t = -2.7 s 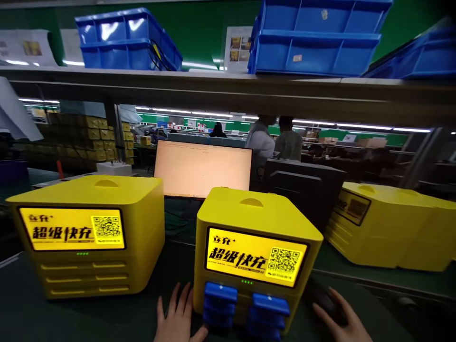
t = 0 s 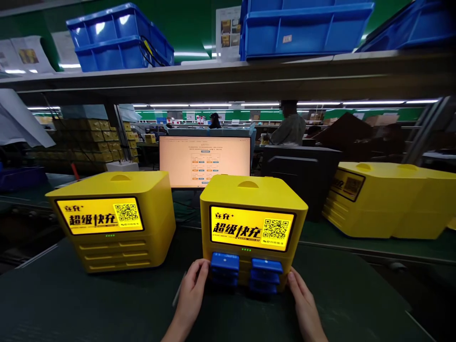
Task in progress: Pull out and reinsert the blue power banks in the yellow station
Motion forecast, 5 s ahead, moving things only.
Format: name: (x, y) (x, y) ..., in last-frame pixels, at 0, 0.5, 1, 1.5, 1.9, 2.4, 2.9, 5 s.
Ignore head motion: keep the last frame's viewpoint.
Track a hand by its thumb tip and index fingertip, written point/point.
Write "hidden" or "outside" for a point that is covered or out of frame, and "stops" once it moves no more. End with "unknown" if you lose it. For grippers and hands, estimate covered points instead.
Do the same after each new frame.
blue power bank: (224, 262) (225, 265) (224, 266) (228, 268) (228, 268) (95, 255) stops
blue power bank: (267, 266) (267, 266) (267, 266) (267, 266) (267, 266) (267, 266) (267, 266) (128, 296)
left hand: (207, 264)/(212, 265) (219, 265)/(213, 285) (215, 266)/(221, 265) (217, 269)/(222, 265) (220, 270)/(226, 276) (222, 281)/(219, 276) (221, 278)/(225, 275) (68, 285)/(75, 273)
right hand: (290, 274)/(285, 265) (289, 272)/(284, 263) (289, 273)/(284, 262) (291, 275)/(287, 265) (292, 275)/(288, 265) (292, 275)/(288, 265) (293, 276)/(289, 265) (120, 316)/(111, 332)

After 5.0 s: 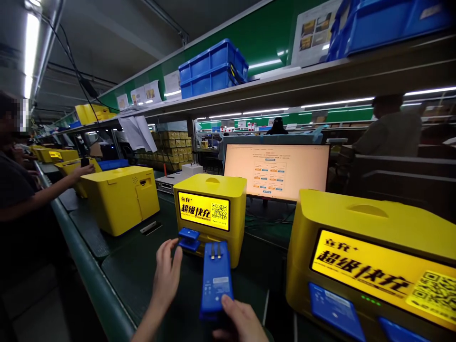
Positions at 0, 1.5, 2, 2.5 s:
blue power bank: (216, 277) (217, 241) stops
blue power bank: hidden hidden (186, 264) (189, 254)
blue power bank: outside outside (289, 314) (207, 290)

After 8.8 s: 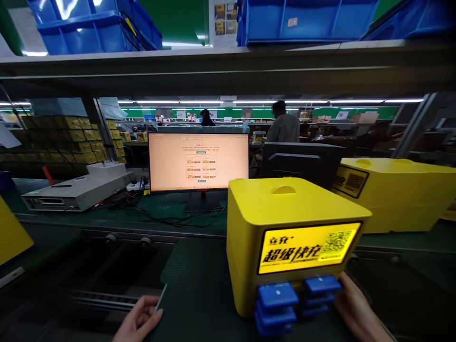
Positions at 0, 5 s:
yellow charging station: (292, 249) (305, 247)
left hand: (163, 303)/(165, 303) (210, 253)/(212, 255)

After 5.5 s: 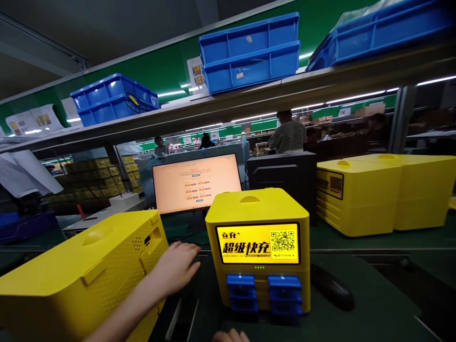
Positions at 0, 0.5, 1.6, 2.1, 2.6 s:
yellow charging station: (89, 283) (101, 302) (108, 283) (118, 267) (126, 251)
left hand: (198, 260)/(204, 250) (116, 228)/(121, 222) (126, 218)/(113, 220) unknown

